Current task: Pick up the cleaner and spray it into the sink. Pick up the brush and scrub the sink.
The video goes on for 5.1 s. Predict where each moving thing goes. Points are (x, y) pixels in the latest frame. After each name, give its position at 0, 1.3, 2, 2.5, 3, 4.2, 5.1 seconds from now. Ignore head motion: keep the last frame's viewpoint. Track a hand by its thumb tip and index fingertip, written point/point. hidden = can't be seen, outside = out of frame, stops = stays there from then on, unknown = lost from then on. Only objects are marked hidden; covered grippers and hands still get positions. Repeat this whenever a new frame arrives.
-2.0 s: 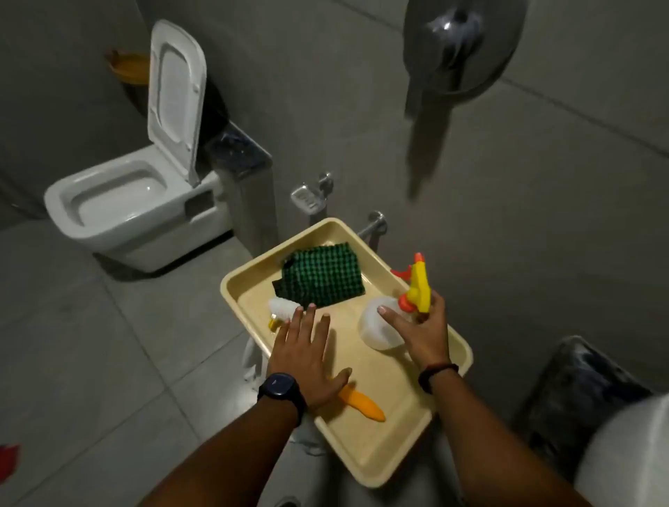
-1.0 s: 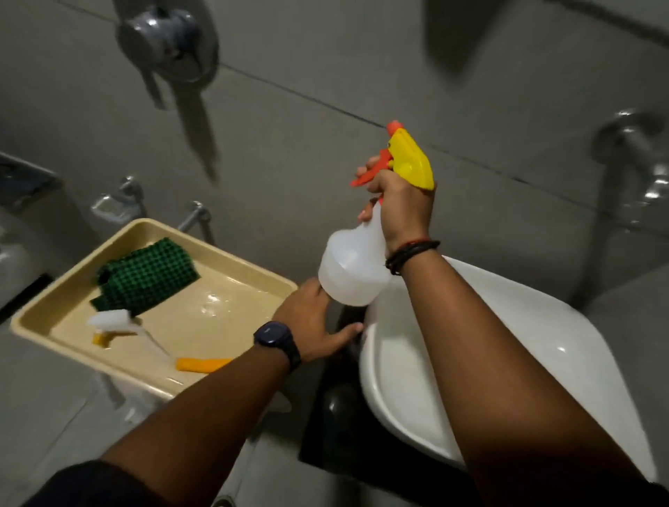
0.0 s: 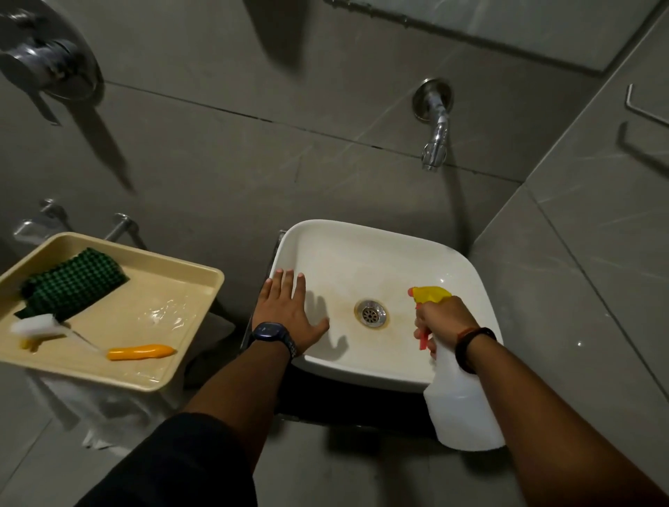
white spray bottle with yellow trigger head: (456, 383) (453, 369) (354, 322) (121, 268) (129, 282) (144, 285) (144, 285)
white scrub brush with orange handle: (94, 346) (94, 346) (94, 346) (94, 346) (94, 346) (104, 237) (360, 312)
left hand: (328, 313)/(300, 268) (329, 316)/(299, 267) (303, 304)/(270, 263) (77, 332)/(28, 314) (66, 337)/(11, 323) (113, 280)/(67, 253) (321, 316)/(287, 271)
right hand: (425, 315)/(404, 294) (432, 298)/(423, 287) (329, 264)/(317, 225) (112, 236)/(103, 205) (110, 261)/(129, 231) (124, 260)/(138, 270) (369, 317)/(379, 314)

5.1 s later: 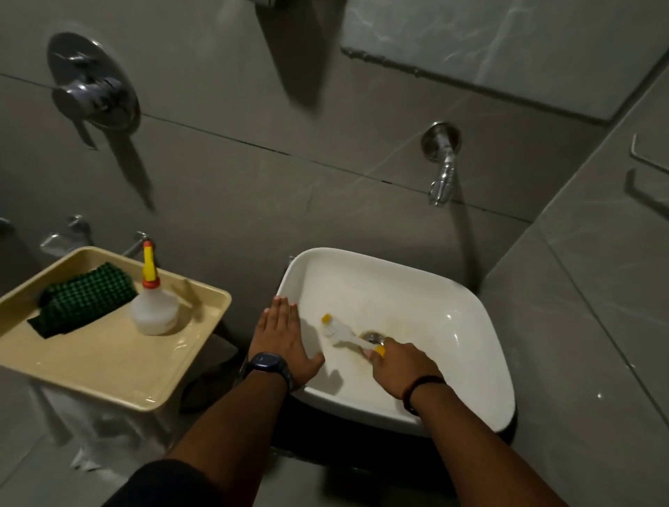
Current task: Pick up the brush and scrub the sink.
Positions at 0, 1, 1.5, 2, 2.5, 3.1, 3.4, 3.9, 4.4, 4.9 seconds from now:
white scrub brush with orange handle: (362, 343) (351, 351) (410, 382) (424, 370) (405, 342) (426, 371) (341, 345) (375, 356) (420, 369) (454, 296)
left hand: (322, 344)/(291, 296) (325, 345)/(299, 297) (324, 348)/(300, 297) (324, 347)/(300, 297) (325, 346)/(300, 296) (326, 348)/(301, 296) (325, 345)/(300, 295) (324, 346)/(299, 295) (324, 347)/(300, 296) (379, 255)/(358, 244)
right hand: (370, 348)/(381, 346) (362, 351)/(375, 355) (415, 380)/(432, 392) (423, 371)/(442, 378) (403, 343)/(418, 352) (430, 369)/(447, 382) (346, 343)/(354, 361) (385, 356)/(394, 373) (420, 371)/(433, 381) (455, 310)/(456, 340)

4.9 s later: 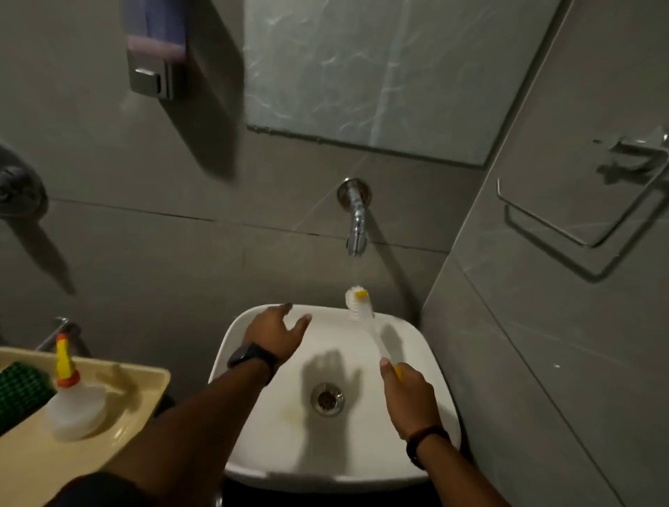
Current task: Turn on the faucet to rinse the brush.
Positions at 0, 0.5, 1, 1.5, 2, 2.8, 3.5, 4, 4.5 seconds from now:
white scrub brush with orange handle: (379, 344) (394, 323) (373, 339) (369, 353) (380, 365) (371, 350) (366, 347) (370, 347) (366, 354)
left hand: (308, 312)/(289, 303) (346, 230)/(361, 244) (350, 227)/(359, 240) (376, 233)/(363, 236) (376, 234)/(363, 240) (376, 236)/(361, 243) (375, 235)/(358, 233) (375, 238)/(362, 236) (377, 239)/(357, 245)
right hand: (384, 357)/(388, 388) (401, 338)/(404, 366) (380, 350)/(385, 379) (369, 387)/(382, 402) (391, 372)/(386, 405) (371, 367)/(381, 381) (365, 360)/(371, 377) (374, 357)/(373, 386) (373, 360)/(368, 388)

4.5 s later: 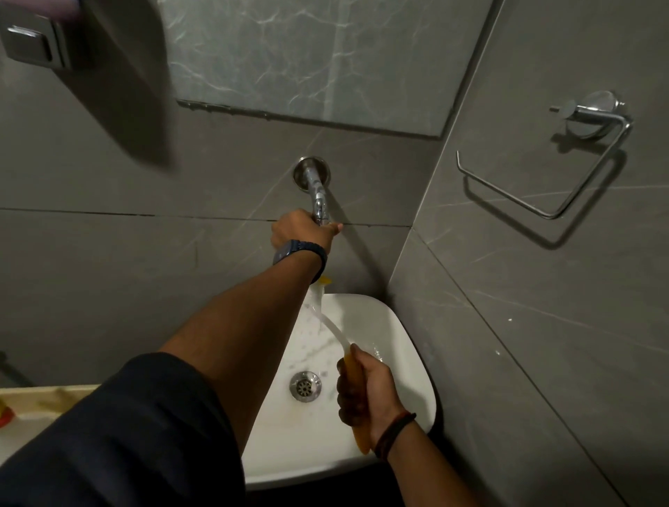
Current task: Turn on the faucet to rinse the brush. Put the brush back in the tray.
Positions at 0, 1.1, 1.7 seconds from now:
white scrub brush with orange handle: (343, 343) outside outside
left hand: (342, 221)/(322, 228) outside outside
right hand: (350, 347)/(348, 377) outside outside

